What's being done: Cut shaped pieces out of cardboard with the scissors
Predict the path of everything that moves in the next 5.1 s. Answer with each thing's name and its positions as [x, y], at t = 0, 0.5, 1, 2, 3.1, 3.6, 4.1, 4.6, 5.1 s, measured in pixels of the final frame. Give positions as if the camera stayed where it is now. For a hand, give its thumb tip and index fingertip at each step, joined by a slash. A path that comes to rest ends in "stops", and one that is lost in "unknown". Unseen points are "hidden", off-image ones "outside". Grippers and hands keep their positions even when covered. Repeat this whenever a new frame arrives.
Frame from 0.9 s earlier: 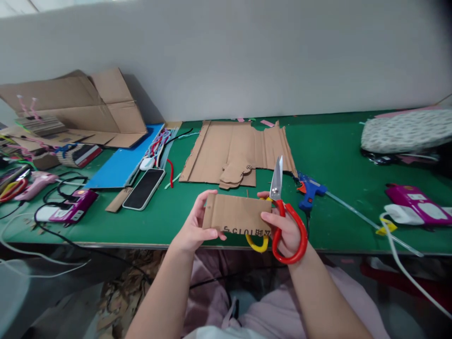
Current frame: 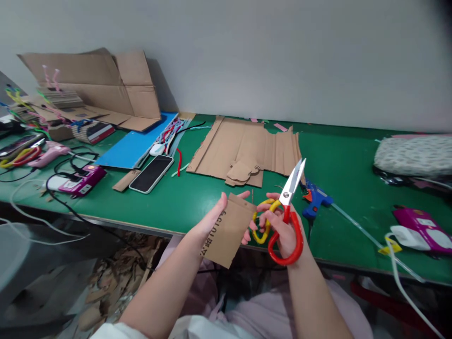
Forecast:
scissors with red and yellow handles: [284, 211] [275, 215] [332, 210] [360, 223] [355, 229] [354, 232] [352, 231] [353, 230] [349, 228]
rectangular cardboard piece with printed text: [228, 231] [234, 243] [234, 198] [287, 214] [276, 211] [291, 230] [295, 232] [279, 222] [273, 225]
left hand: [225, 190]/[250, 193] [244, 209]/[261, 214] [231, 200]/[226, 209] [277, 217]/[273, 219] [274, 217]/[260, 219] [287, 233]/[278, 231] [289, 230]/[285, 228] [273, 225]/[270, 221] [269, 231]/[258, 234]
right hand: [265, 209]/[269, 197] [255, 213]/[260, 203] [312, 199]/[320, 191] [340, 209]/[348, 203] [335, 216]/[342, 209] [336, 217]/[341, 211] [333, 217]/[338, 212] [333, 217]/[338, 211] [329, 217]/[335, 210]

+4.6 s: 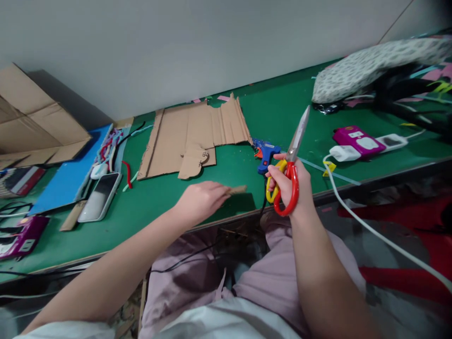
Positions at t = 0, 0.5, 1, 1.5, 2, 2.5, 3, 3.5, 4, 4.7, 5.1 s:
scissors with red and yellow handles: [288, 169] [285, 169] [286, 169] [286, 169] [285, 170] [264, 178] [268, 164] [230, 170] [224, 161] stops
rectangular cardboard piece with printed text: [234, 190] [231, 195] [232, 187] [246, 198] [239, 217] [230, 201] [233, 189] [176, 188] [168, 165] [172, 198] [174, 204]
cloud-shaped cardboard cutout with black characters: [193, 160] [193, 160] [193, 160] [193, 160] [193, 160] [193, 160] [193, 160] [193, 160] [191, 162] [211, 166] [210, 166]
plain scalloped cardboard cutout: hidden hidden hidden hidden hidden hidden hidden hidden [190, 157] [207, 159] [207, 159]
left hand: [227, 196]/[228, 193] [227, 203]/[221, 210] [227, 194]/[223, 202] [241, 207]/[236, 216] [248, 209]/[239, 220] [231, 191]/[236, 187] [240, 206]/[241, 190] [183, 192]/[176, 178] [173, 162]/[172, 159] [170, 194]/[169, 186] [178, 211]/[178, 188]
right hand: [268, 165]/[275, 157] [266, 166]/[273, 158] [267, 166]/[273, 158] [267, 166]/[273, 158] [266, 166]/[272, 159] [247, 182]/[249, 167] [247, 168]/[255, 156] [222, 165]/[230, 164] [201, 157]/[205, 152] [211, 158]/[214, 142] [211, 157]/[211, 144]

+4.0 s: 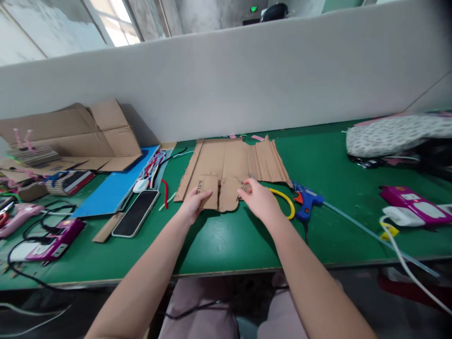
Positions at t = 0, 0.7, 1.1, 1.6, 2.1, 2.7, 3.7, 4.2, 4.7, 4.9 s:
rectangular cardboard piece with printed text: [208, 192] [208, 227] [210, 234] [214, 232] stops
cloud-shaped cardboard cutout with black characters: [230, 193] [248, 200] [250, 202] [237, 228] [236, 227] [235, 228] [231, 227] stops
plain scalloped cardboard cutout: [230, 188] [245, 193] stops
left hand: [215, 191]/[212, 186] [209, 223]/[204, 213] [214, 244]/[214, 218] [221, 244]/[218, 218] [223, 249]/[218, 218] [227, 254]/[224, 218] unknown
right hand: [243, 190]/[245, 185] [251, 193]/[254, 177] [254, 192]/[254, 180] [240, 217]/[238, 204] [240, 217]/[239, 204] [240, 218]/[239, 209] [229, 224]/[226, 210] [230, 223]/[226, 209] [227, 225]/[224, 210] [226, 227]/[225, 211]

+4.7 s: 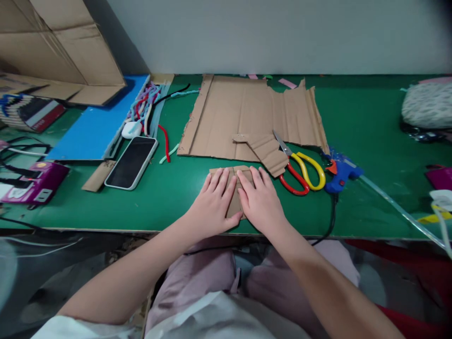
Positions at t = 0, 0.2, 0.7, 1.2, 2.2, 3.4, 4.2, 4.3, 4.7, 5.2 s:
rectangular cardboard piece with printed text: [230, 196] [229, 195] [228, 195] [229, 195] [225, 195] [233, 190] [215, 192] [219, 192] stops
cloud-shaped cardboard cutout with black characters: [244, 190] [244, 190] [244, 190] [252, 188] [251, 188] [254, 180] [241, 189] stops
left hand: [242, 213]/[236, 178] [241, 214]/[236, 178] [241, 215]/[236, 176] [234, 206]/[237, 177] [219, 192]/[226, 161] [241, 210]/[233, 178] [219, 200]/[219, 176] [223, 200]/[221, 177] unknown
right hand: [241, 188]/[238, 171] [240, 190]/[239, 172] [240, 190]/[238, 172] [239, 189]/[237, 171] [240, 186]/[238, 170] [238, 200]/[227, 192] [234, 197]/[235, 177] [235, 197]/[236, 177] [235, 194]/[233, 174] [235, 191]/[233, 172]

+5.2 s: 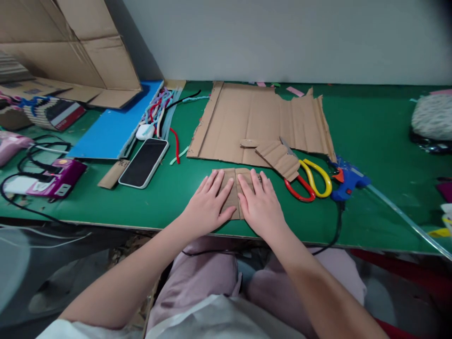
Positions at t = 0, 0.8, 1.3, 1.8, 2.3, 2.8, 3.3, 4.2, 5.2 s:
rectangular cardboard piece with printed text: [229, 195] [229, 195] [229, 195] [229, 195] [229, 195] [229, 195] [235, 203] [248, 210] [249, 211]
cloud-shaped cardboard cutout with black characters: [246, 193] [245, 191] [245, 192] [247, 192] [249, 193] [249, 195] [261, 183] [248, 190] [248, 189]
right hand: [241, 194]/[240, 176] [241, 192]/[240, 174] [242, 192]/[239, 175] [242, 193]/[239, 175] [256, 186]/[252, 169] [256, 187]/[252, 167] [270, 183]/[268, 163] [257, 187]/[249, 177] [255, 192]/[242, 185]

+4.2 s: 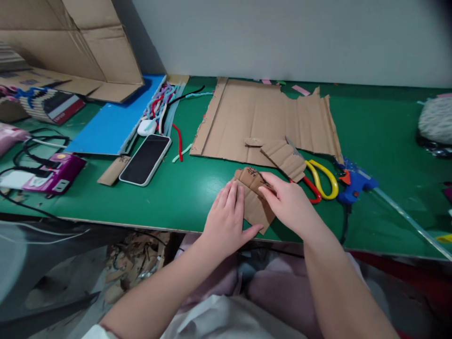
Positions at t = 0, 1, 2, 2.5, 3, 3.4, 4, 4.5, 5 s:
rectangular cardboard piece with printed text: [253, 211] [254, 212] [270, 219] stops
cloud-shaped cardboard cutout with black characters: [253, 190] [253, 189] [259, 180] [253, 179] [256, 184] [252, 189] [244, 194] [247, 186] [246, 183]
left hand: [261, 227]/[243, 189] [260, 226]/[243, 188] [253, 190]/[247, 199] [257, 192]/[250, 190] [252, 193]/[246, 188] [251, 196]/[244, 189] [249, 194]/[241, 182] [258, 198]/[249, 181] [241, 191]/[235, 185]
right hand: [262, 187]/[254, 177] [261, 193]/[247, 185] [264, 194]/[267, 180] [258, 194]/[258, 187] [261, 196]/[259, 193] [268, 196]/[267, 186] [309, 170]/[296, 180] [257, 196]/[260, 196] [257, 197]/[255, 195]

